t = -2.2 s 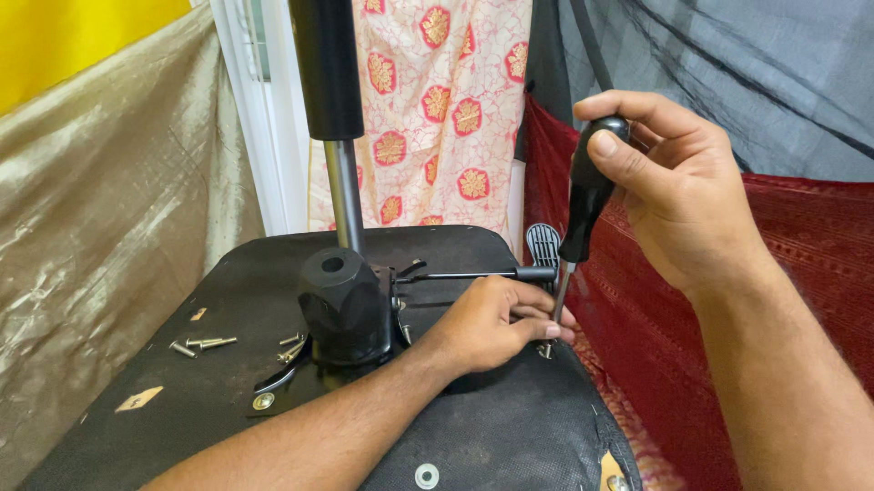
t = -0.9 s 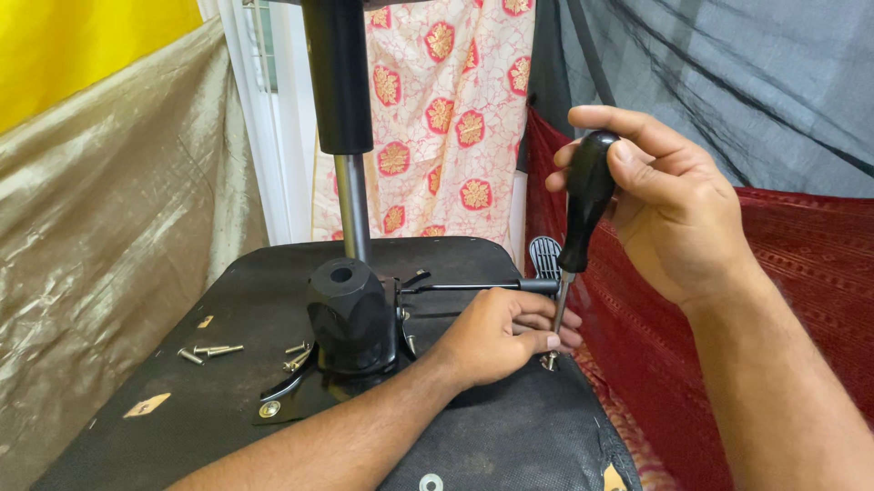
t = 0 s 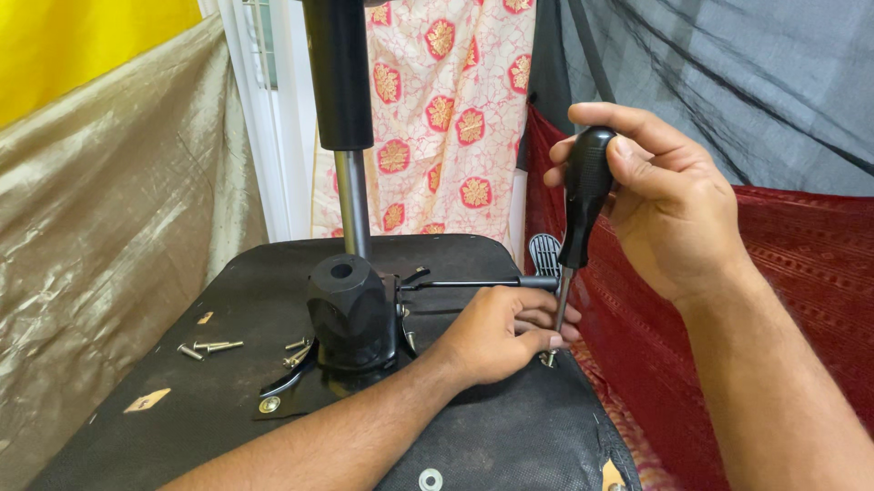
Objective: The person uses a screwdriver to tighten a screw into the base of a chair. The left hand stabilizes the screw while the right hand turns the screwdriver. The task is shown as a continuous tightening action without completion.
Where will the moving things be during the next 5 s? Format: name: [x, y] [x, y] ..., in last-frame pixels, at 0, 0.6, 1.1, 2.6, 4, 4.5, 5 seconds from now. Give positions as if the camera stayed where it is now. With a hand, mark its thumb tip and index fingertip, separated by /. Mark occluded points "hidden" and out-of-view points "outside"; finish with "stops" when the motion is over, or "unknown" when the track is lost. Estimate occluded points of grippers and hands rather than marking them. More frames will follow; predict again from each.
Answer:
right hand: [611, 145]/[580, 114] [595, 155]/[582, 116] [617, 143]/[581, 120] [607, 149]/[582, 118] [626, 139]/[588, 115] [601, 164]/[587, 119] [619, 149]/[591, 113]

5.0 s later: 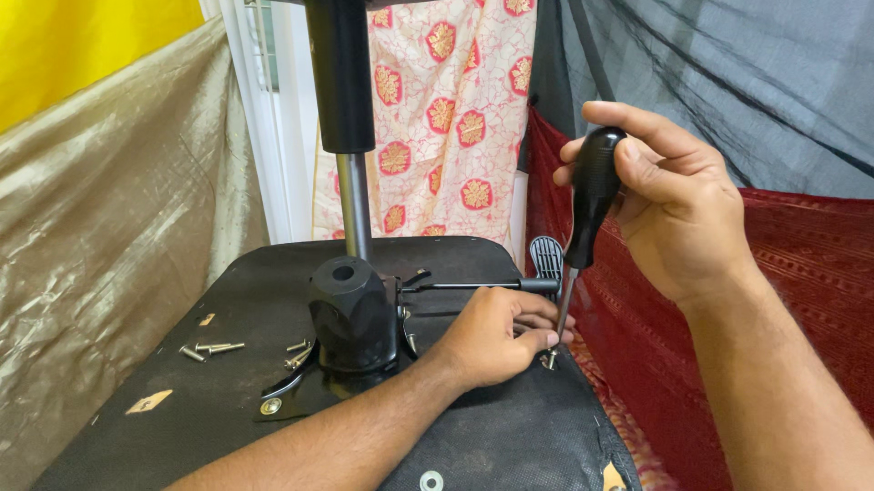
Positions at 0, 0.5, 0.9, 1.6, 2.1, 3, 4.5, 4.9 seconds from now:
right hand: [621, 149]/[593, 113] [618, 150]/[597, 117] [628, 141]/[597, 113] [607, 156]/[600, 115] [606, 159]/[598, 115] [619, 154]/[604, 118] [644, 133]/[603, 112] [648, 131]/[602, 115]

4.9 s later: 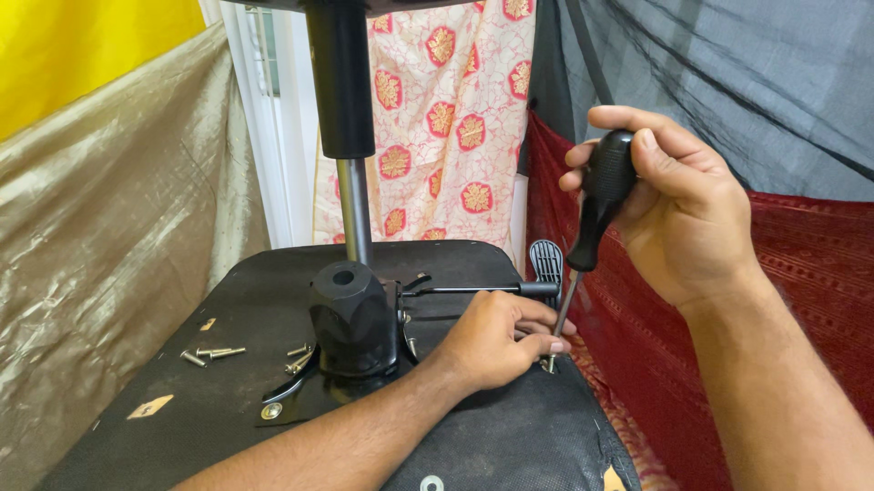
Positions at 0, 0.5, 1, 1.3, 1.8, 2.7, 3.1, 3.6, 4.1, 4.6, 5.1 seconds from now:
right hand: [645, 133]/[599, 118] [617, 155]/[608, 121] [632, 140]/[605, 117] [617, 152]/[607, 118] [633, 140]/[605, 117] [636, 143]/[609, 120] [631, 149]/[614, 123] [636, 141]/[607, 120] [629, 143]/[605, 121] stops

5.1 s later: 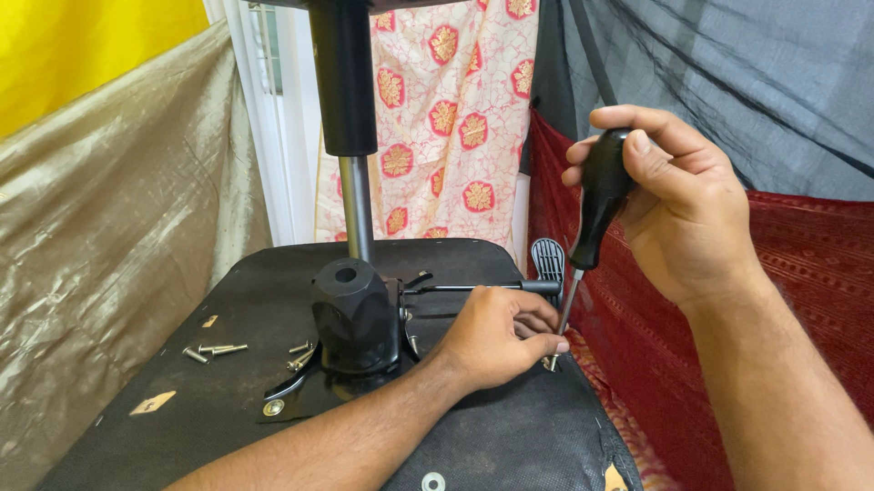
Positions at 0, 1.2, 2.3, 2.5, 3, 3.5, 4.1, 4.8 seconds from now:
right hand: [632, 138]/[601, 119] [618, 151]/[605, 121] [616, 151]/[595, 125] [615, 151]/[595, 124] [618, 152]/[597, 124] [621, 151]/[598, 126] [613, 154]/[592, 123] [631, 149]/[601, 123]

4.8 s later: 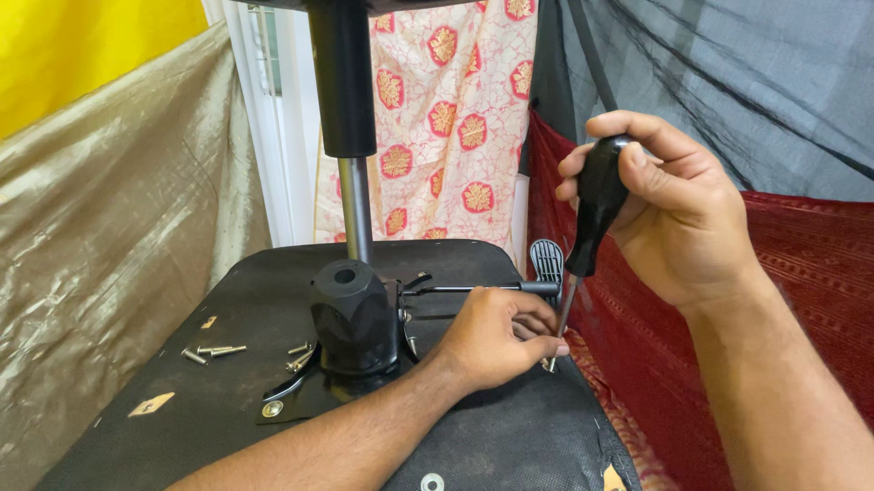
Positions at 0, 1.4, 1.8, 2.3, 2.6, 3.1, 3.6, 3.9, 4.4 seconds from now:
left hand: [561, 347]/[554, 331] [556, 361]/[566, 341] [557, 359]/[565, 342] [557, 358]/[562, 344] [559, 357]/[564, 342] [560, 358]/[564, 344] [561, 351]/[567, 338] stops
right hand: [629, 151]/[599, 125] [630, 156]/[610, 128] [634, 156]/[610, 129] [638, 153]/[610, 126] [638, 152]/[609, 124] [622, 160]/[608, 133] [649, 145]/[618, 124] [637, 146]/[615, 126] [650, 143]/[628, 128]

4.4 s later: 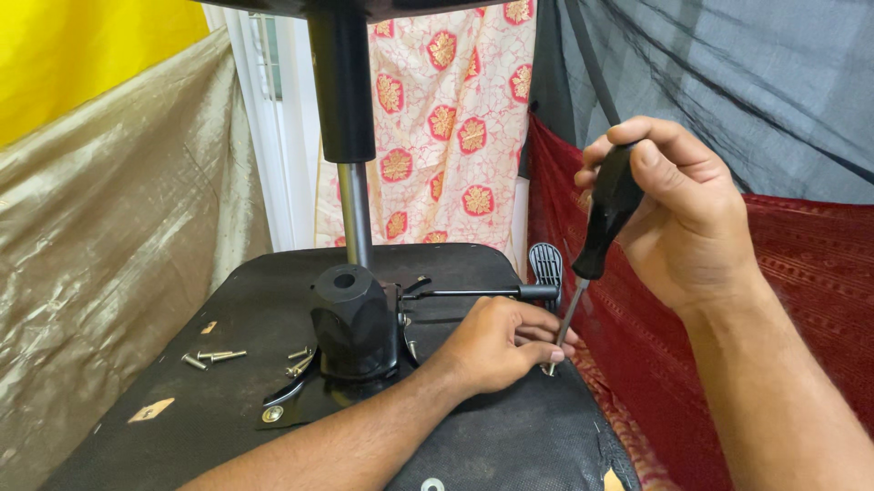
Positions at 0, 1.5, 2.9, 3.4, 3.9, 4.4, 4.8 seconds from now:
black-handled screwdriver: [594, 252] [579, 247] stops
right hand: [646, 149]/[624, 134] [615, 164]/[591, 122] [574, 187]/[575, 124] [575, 192]/[574, 122] [572, 190]/[578, 120] [562, 197]/[577, 122] [568, 198]/[576, 124]

